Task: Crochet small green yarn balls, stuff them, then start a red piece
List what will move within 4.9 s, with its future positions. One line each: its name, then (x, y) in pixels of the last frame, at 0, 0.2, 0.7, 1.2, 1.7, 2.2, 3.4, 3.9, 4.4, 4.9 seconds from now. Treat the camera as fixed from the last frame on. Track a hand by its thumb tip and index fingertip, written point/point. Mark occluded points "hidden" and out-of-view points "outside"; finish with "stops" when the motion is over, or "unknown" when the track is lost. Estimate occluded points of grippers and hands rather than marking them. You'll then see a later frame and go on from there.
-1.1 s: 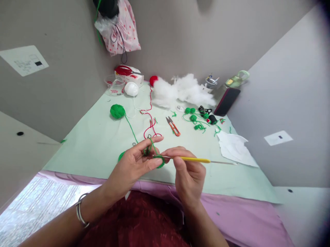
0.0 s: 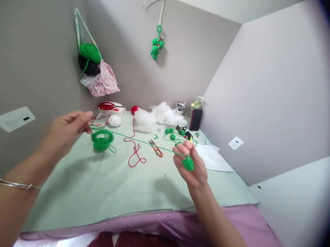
small green crochet ball: (189, 164) (175, 149) (161, 151) (150, 148) (140, 144) (149, 148) (163, 142) (167, 140) (154, 152) (148, 151)
yellow crochet hook: (191, 140) (189, 135) (173, 144) (182, 131) (191, 133) hidden (164, 151) stops
loose coil of green yarn: (102, 139) (98, 148) (88, 166) stops
left hand: (95, 114)/(93, 127) (116, 131)/(116, 126) (165, 151)/(164, 146) (150, 145)/(149, 145) (137, 135)/(141, 134) (149, 145)/(148, 146) (157, 166)/(159, 165) (140, 136)/(143, 140) (152, 153)/(151, 152) (146, 152)/(148, 148)
right hand: (190, 144)/(186, 152) (183, 134)/(178, 139) (164, 140)/(160, 141) (177, 130)/(172, 138) (189, 128)/(182, 130) (159, 144)/(156, 144) (162, 144)/(163, 141) (165, 143)/(167, 140) (153, 155)/(148, 150) (151, 156)/(147, 153)

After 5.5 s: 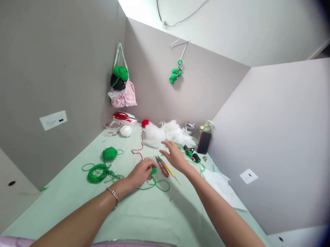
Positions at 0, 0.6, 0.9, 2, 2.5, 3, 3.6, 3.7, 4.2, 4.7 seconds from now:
large clump of white stuffing: (168, 134) (168, 132) (164, 126) (180, 117) (182, 116) (171, 121) (165, 127) (165, 128) (172, 124) (165, 124)
small tuft of white stuffing: hidden hidden hidden (142, 144) (159, 132) (154, 128) (147, 123) (145, 121) (154, 127) (147, 130)
left hand: (153, 170)/(158, 170) (149, 168)/(157, 163) (148, 152)/(146, 146) (141, 147)/(142, 145) (156, 124)/(154, 124) (170, 129)/(169, 128) unknown
right hand: (161, 151)/(160, 144) (155, 129)/(157, 126) (157, 126)/(157, 124) (182, 116)/(185, 115) (186, 114)/(188, 113) (171, 124)/(173, 123) (167, 124)/(169, 123) (164, 125)/(164, 123) (159, 121)/(159, 126) (170, 111)/(170, 113)

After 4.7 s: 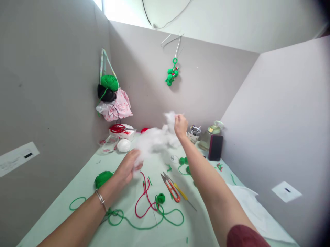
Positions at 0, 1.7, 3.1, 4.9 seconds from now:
small green crochet ball: (161, 198) hidden (158, 188) (159, 190)
small tuft of white stuffing: (144, 147) (142, 189) (148, 202) (140, 186)
left hand: (146, 150)/(141, 153) (148, 171)/(150, 173) (159, 193)/(156, 191) (143, 168)/(145, 167)
right hand: (170, 117)/(170, 118) (147, 196)/(142, 191) (163, 191)/(156, 177) (160, 196)/(162, 205)

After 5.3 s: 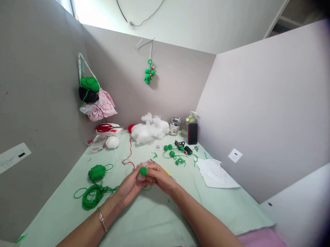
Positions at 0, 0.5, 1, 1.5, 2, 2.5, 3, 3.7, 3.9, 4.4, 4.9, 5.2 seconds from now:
small green crochet ball: (144, 171) (148, 163) (139, 178) (147, 166) (145, 166) (142, 166) (139, 166) (150, 164) (148, 163) (142, 166) (146, 165) hidden
small tuft of white stuffing: (141, 175) (139, 169) (140, 168) (139, 167) (144, 170) (142, 171) (134, 173) (143, 174) (146, 178) (141, 178) (143, 175) (145, 171)
left hand: (147, 166)/(153, 164) (143, 166)/(143, 165) (144, 166)/(144, 166) (140, 162)/(139, 158) (145, 170)/(142, 164) (143, 166)/(143, 165) (138, 163)/(138, 163) (144, 164)/(146, 166) (149, 171)/(145, 166) (145, 169)/(140, 169) (143, 163)/(142, 168) (148, 170)/(145, 168)
right hand: (142, 171)/(150, 178) (148, 163)/(150, 169) (142, 179)/(146, 184) (150, 168)/(151, 174) (153, 172)/(149, 174) (150, 172)/(149, 174) (140, 173)/(144, 177) (147, 169)/(148, 171) (146, 169)/(149, 173) (146, 175)/(149, 177) (148, 171)/(149, 173) (147, 168)/(151, 172)

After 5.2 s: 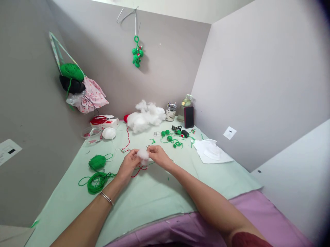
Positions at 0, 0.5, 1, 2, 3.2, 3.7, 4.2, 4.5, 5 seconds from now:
small tuft of white stuffing: (143, 156) (136, 155) (135, 154) (145, 158) (142, 160) (137, 161) stops
left hand: (146, 154)/(144, 153) (139, 151)/(136, 155) (137, 155)/(135, 154) (144, 152)/(144, 154) (143, 151)/(141, 154) (141, 154)/(135, 155) stops
right hand: (146, 153)/(149, 157) (141, 160)/(144, 164) (145, 147)/(151, 154) (149, 154)/(152, 157) (146, 154)/(152, 156) (140, 154)/(144, 162) (144, 156)/(149, 159) (143, 158)/(148, 160) (142, 159)/(146, 160)

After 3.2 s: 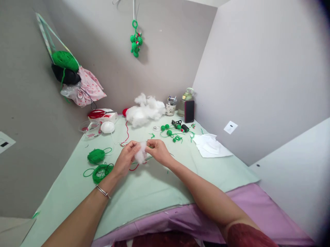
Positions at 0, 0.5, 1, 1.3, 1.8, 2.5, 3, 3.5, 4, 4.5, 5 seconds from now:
small tuft of white stuffing: (141, 154) (136, 155) (138, 157) (135, 159) (136, 157) (146, 153) (141, 154) (142, 154) (138, 152) (138, 156) (143, 154)
left hand: (142, 145)/(140, 148) (140, 148)/(134, 149) (142, 147)/(136, 149) (140, 146)/(135, 151) (140, 147)/(134, 149) (143, 147)/(141, 147) (140, 149)/(136, 149) (143, 147)/(137, 149) (139, 145)/(135, 150) (142, 148)/(133, 148) (143, 146)/(139, 144)
right hand: (145, 148)/(151, 151) (139, 148)/(143, 156) (144, 150)/(148, 153) (142, 152)/(148, 154) (142, 153)/(145, 154) (145, 146)/(151, 151) (142, 151)/(147, 154) (144, 149)/(149, 152) (143, 150)/(148, 153) (142, 153)/(146, 156) (145, 147)/(150, 151)

